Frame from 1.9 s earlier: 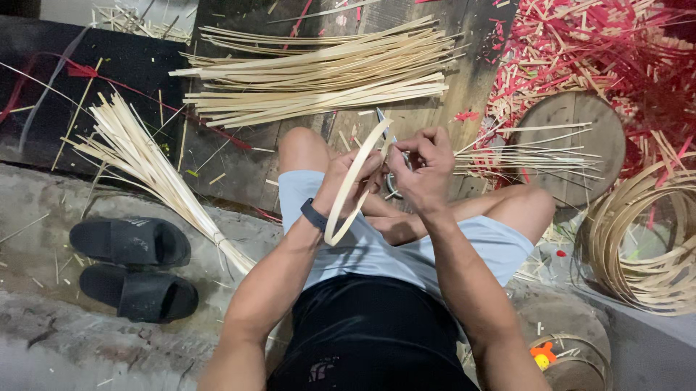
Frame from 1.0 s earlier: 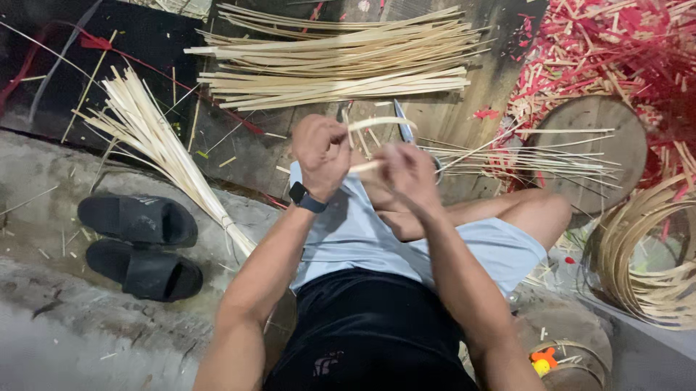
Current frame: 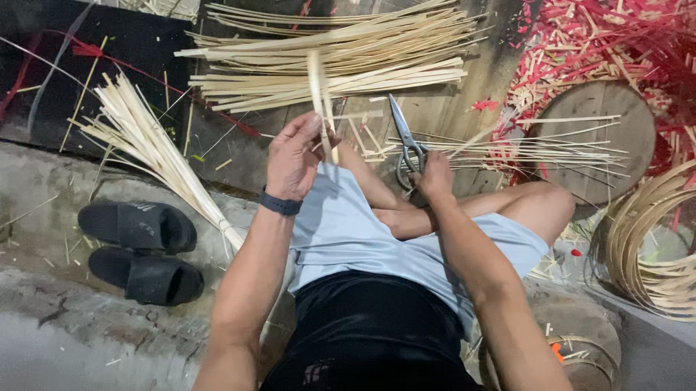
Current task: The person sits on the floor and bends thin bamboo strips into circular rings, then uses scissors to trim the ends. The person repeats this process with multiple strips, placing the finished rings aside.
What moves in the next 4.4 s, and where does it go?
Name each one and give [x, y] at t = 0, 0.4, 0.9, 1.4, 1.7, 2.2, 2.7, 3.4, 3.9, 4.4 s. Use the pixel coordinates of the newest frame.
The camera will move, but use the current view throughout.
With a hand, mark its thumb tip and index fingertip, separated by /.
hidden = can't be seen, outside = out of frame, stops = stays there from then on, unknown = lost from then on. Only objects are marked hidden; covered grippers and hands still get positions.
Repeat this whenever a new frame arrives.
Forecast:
bamboo strip ring: [322, 106] [346, 95] [357, 114] [353, 115] [333, 117] [313, 107] [400, 203] [419, 174] hidden hidden
metal scissors: [409, 147] [411, 163] [396, 176] [407, 158] [402, 160] [406, 160] [413, 161] [429, 164] stops
thin bamboo binding strip: [473, 141] [450, 122] [454, 119] [484, 104] [475, 122] [457, 157] [434, 202] stops
left hand: [313, 121]/[317, 116] [331, 118]/[332, 112] [347, 128]/[350, 122] [323, 117]/[330, 112] [286, 100]/[296, 98] [267, 86]/[275, 87] [381, 130]/[396, 151] [360, 105]/[358, 119] [343, 105]/[341, 102] [349, 104]/[354, 96]
right hand: [414, 173]/[428, 159] [406, 194]/[411, 185] [394, 197]/[413, 190] [407, 185]/[423, 173] [411, 180]/[422, 165] [424, 173]/[430, 159] [393, 167]/[395, 154] [472, 125]/[465, 118] [469, 114]/[464, 109] [475, 129]/[467, 125]

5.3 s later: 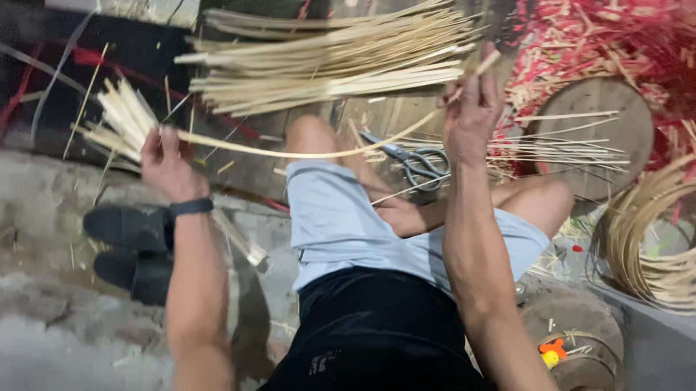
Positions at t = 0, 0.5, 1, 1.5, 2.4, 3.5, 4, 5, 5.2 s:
flat pale bamboo strip: [321, 155] [309, 172] [300, 176] [313, 174] [355, 112] [401, 158] [367, 89] [372, 118] [372, 103]
thin bamboo binding strip: [411, 190] [411, 190] [411, 190] [411, 190] [389, 152] [375, 150] hidden hidden [337, 195]
left hand: [170, 130]/[161, 125] [275, 137]/[282, 136] [309, 153]/[306, 164] [319, 162]/[319, 171] [331, 137]/[341, 138] [375, 169]/[385, 174] [382, 141]/[381, 153] [376, 152]/[382, 143] [360, 133]/[368, 138]
right hand: [471, 77]/[493, 48] [349, 147]/[326, 143] [329, 160]/[309, 160] [328, 165]/[321, 155] [384, 167]/[383, 159] [380, 137]/[381, 143] [377, 130]/[381, 131] [392, 151]/[377, 137] [384, 172]/[374, 163]

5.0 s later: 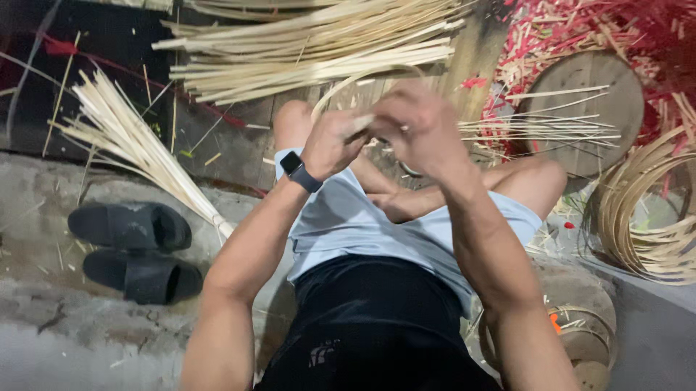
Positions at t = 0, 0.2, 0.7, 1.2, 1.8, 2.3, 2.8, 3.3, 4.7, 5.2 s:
flat pale bamboo strip: [368, 100] [367, 84] [397, 116] [399, 106] [372, 103] [406, 131] [358, 147] [363, 158] [359, 136] [347, 89]
thin bamboo binding strip: hidden [331, 179] [370, 123] [361, 133] [351, 144] [361, 133] [370, 123] [365, 174] [355, 237] [326, 113]
left hand: [371, 135]/[377, 126] [354, 116]/[363, 122] [371, 138]/[381, 134] [371, 143]/[380, 152] [363, 137]/[374, 127] [372, 129]/[360, 117] [353, 124]/[357, 124] [362, 129]/[366, 131] [321, 145]/[332, 129] [303, 106]/[310, 98]
right hand: [387, 134]/[372, 119] [379, 155]/[369, 147] [377, 121]/[370, 121] [385, 142]/[390, 142] [379, 154]/[377, 142] [367, 117]/[355, 115] [368, 141]/[366, 137] [371, 137]/[379, 126] [328, 197]/[341, 210] [414, 156]/[424, 147]

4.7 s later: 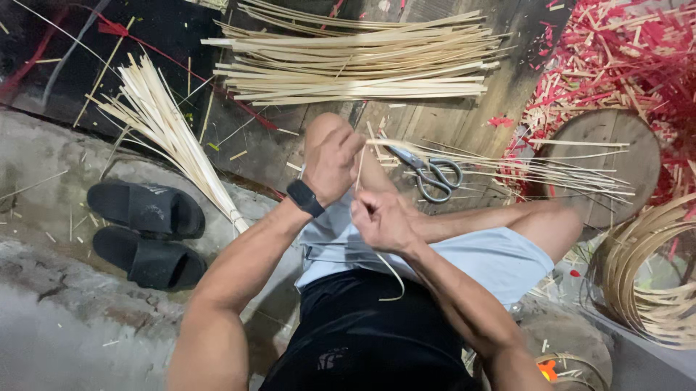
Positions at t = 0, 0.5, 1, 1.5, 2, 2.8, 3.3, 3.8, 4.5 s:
metal scissors: [424, 169] [414, 167] [415, 170] [410, 172] [412, 176] [419, 161] stops
flat pale bamboo strip: [389, 150] [385, 104] [363, 90] [372, 97] [381, 102] [366, 120] [410, 182] [425, 202] [412, 162]
thin bamboo binding strip: [375, 248] [365, 124] [379, 105] [385, 111] [436, 120] hidden hidden hidden hidden
left hand: [350, 154]/[365, 140] [340, 115]/[347, 109] [348, 113]/[351, 110] [365, 124]/[366, 122] [368, 128]/[369, 125] [328, 101]/[334, 103] [389, 131]/[393, 139] [405, 103]/[397, 150] [398, 106]/[388, 125]
right hand: [352, 205]/[362, 219] [434, 176]/[444, 168] [421, 202]/[429, 185] [400, 196]/[424, 194] [401, 198]/[425, 199] [445, 155]/[452, 148] [411, 154]/[418, 128] [404, 154]/[404, 147] [463, 118]/[448, 135]

